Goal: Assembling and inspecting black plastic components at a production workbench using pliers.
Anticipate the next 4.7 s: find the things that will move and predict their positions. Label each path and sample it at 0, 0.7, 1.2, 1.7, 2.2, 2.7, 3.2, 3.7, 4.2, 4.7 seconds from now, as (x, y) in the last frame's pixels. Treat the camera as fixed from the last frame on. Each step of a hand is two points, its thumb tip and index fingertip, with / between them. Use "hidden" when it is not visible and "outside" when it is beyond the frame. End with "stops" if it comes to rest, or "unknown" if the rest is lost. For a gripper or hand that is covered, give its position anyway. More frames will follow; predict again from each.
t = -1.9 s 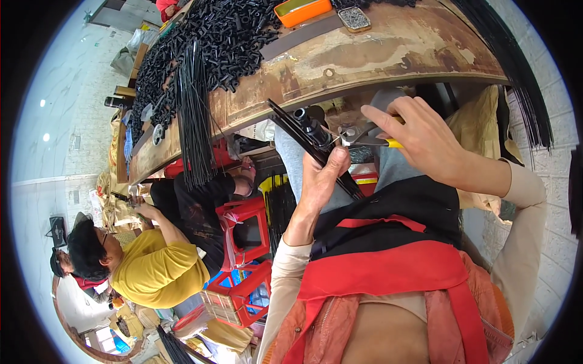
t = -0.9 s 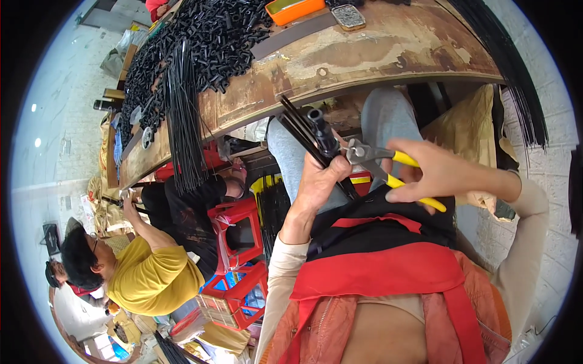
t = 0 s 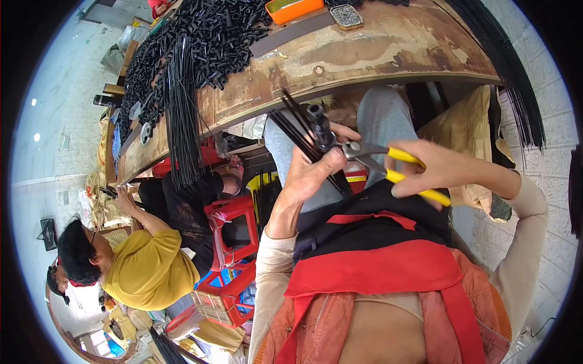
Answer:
yellow-handled pliers: (381, 162) (378, 148) (377, 150) (349, 55) (338, 14) outside (357, 63) (388, 107) (390, 113) (383, 125)
black umbrella rib assembly with runner: (319, 151) (317, 150) (321, 149) (294, 126) (306, 118) (307, 142) (307, 149) (330, 147) stops
left hand: (342, 151)/(353, 134) (345, 150)/(349, 135) (346, 150)/(345, 140) (306, 121)/(310, 106) (316, 110)/(325, 102) (316, 128)/(324, 116) (322, 138)/(327, 122) (341, 149)/(347, 116) (331, 147)/(348, 111) (328, 148)/(348, 112)
right hand: (398, 191)/(393, 173) (391, 167)/(381, 149) (385, 162)/(385, 155) (370, 65)/(364, 52) (360, 20)/(354, 19) (344, 4)/(348, 8) (352, 91)/(348, 93) (366, 125)/(356, 123) (360, 131)/(355, 133) (354, 140)/(355, 129)

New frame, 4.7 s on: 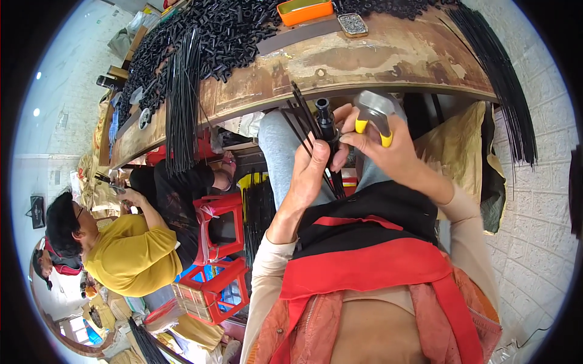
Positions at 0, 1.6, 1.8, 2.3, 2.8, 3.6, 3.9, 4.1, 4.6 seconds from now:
yellow-handled pliers: (374, 120) (364, 165) (373, 157) (369, 78) (389, 60) stops
black umbrella rib assembly with runner: (322, 146) (307, 154) (307, 151) (261, 142) (364, 151) (417, 114) (463, 125) (423, 136) (346, 157)
left hand: (321, 143)/(344, 114) (298, 150)/(337, 142) (302, 145)/(342, 141) (209, 117)/(238, 104) (231, 121)/(255, 108) (380, 127)/(377, 98) (435, 141)/(447, 112) (406, 152)/(410, 132) (346, 159)/(339, 145)
right hand: (347, 140)/(348, 130) (372, 179)/(383, 194) (383, 169)/(384, 166) (372, 97)/(376, 81) (424, 200)/(421, 147) (448, 120)/(451, 100) (499, 115)/(496, 94) (438, 133)/(439, 118) (349, 157)/(343, 141)

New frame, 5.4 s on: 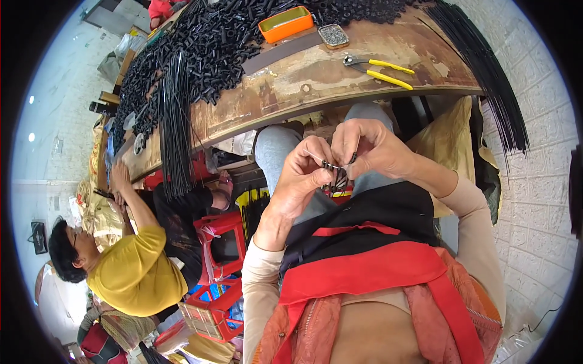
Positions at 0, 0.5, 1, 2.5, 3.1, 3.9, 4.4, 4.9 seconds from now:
black umbrella rib assembly with runner: (339, 175) (340, 146) (335, 135) (354, 163) (357, 164) (371, 163) (370, 166) (371, 168)
black plastic notched cap: hidden hidden (332, 23) (377, 123) (380, 124) (386, 130) (382, 133) (388, 140)
left hand: (333, 177)/(319, 167) (336, 145)/(337, 136) (334, 132)/(328, 127) (365, 151)/(371, 126) (368, 149)/(373, 130) (376, 139)/(380, 135) (381, 149)/(379, 140) (381, 149)/(380, 144)
right hand: (348, 181)/(353, 160) (352, 124)/(347, 117) (329, 26)/(329, 20) (384, 121)/(380, 113) (394, 126)/(390, 118) (398, 144)/(399, 128) (395, 144)/(398, 129) (397, 154)/(398, 139)

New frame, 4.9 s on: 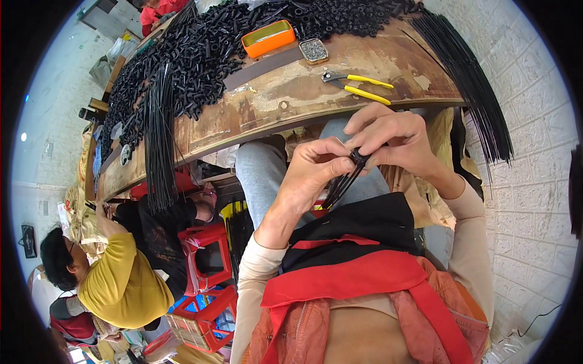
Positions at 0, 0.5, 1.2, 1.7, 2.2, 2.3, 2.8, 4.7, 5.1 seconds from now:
yellow-handled pliers: (353, 84) (353, 84) (353, 84) (353, 84) (369, 82) (349, 113) (314, 154) (303, 193) (307, 188)
black umbrella rib assembly with runner: (341, 184) (313, 158) (294, 166) (270, 171) (267, 163) (267, 165) (277, 185) (275, 198) (273, 192)
black plastic notched cap: (359, 156) (294, 121) (269, 115) (235, 132) (242, 132) (241, 137) (268, 171) (255, 182) (261, 173)
left hand: (353, 164)/(351, 159) (315, 142)/(288, 123) (280, 128)/(272, 103) (248, 133)/(248, 117) (253, 136)/(260, 132) (258, 140)/(262, 135) (287, 174)/(287, 143) (226, 160)/(273, 182) (234, 153)/(275, 176)
right hand: (367, 169)/(367, 155) (329, 141)/(321, 125) (290, 165)/(293, 161) (319, 140)/(325, 127) (359, 92)/(355, 93) (342, 119)/(336, 120) (330, 152)/(300, 129) (303, 201)/(308, 206) (311, 195)/(321, 206)

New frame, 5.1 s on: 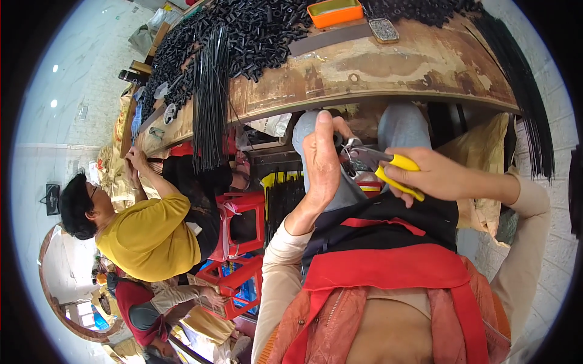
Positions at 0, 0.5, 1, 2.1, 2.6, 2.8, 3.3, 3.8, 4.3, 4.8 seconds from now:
yellow-handled pliers: (381, 163) (392, 55) (373, 27) (436, 131) (428, 142) (403, 109) (389, 134) (409, 142) (436, 153) (465, 69)
black umbrella rib assembly with runner: (346, 162) (328, 117) (342, 122) (375, 173) (370, 173) (362, 168) (351, 154) (355, 158) (373, 155) (161, 140)
black plastic notched cap: (336, 140) (287, 83) (331, 98) (376, 140) (374, 142) (356, 128) (347, 112) (353, 119) (368, 128) (73, 70)
left hand: (312, 115)/(349, 146) (281, 88)/(314, 81) (332, 97)/(346, 107) (374, 145)/(394, 121) (376, 150)/(389, 119) (349, 131)/(371, 101) (342, 114)/(370, 114) (347, 123)/(370, 123) (369, 136)/(385, 136) (59, 81)/(81, 59)
right hand: (385, 171)/(389, 185) (398, 71)/(398, 58) (388, 34)/(386, 29) (399, 146)/(396, 143) (393, 150)/(391, 145) (379, 127)/(380, 123) (401, 152)/(385, 127) (409, 153)/(417, 158) (426, 164)/(420, 148) (452, 73)/(457, 69)

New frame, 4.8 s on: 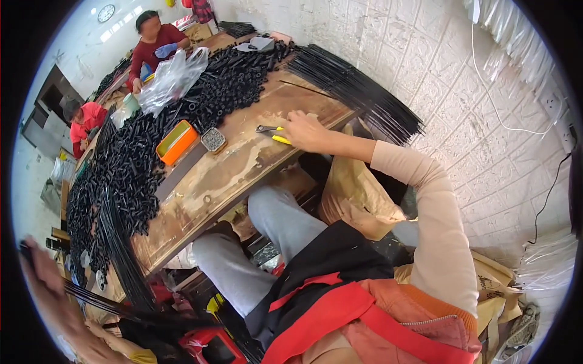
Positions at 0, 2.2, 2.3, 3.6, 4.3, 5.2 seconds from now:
yellow-handled pliers: (277, 133) (290, 136) stops
bunch of thin black umbrella ribs: hidden (176, 100) (175, 115) (188, 197) (187, 208) (194, 207)
right hand: (285, 133)/(288, 126) (147, 84)/(173, 85) (137, 98)/(159, 102) (124, 118)/(123, 133) (151, 170)/(146, 181) (221, 243)/(218, 242)

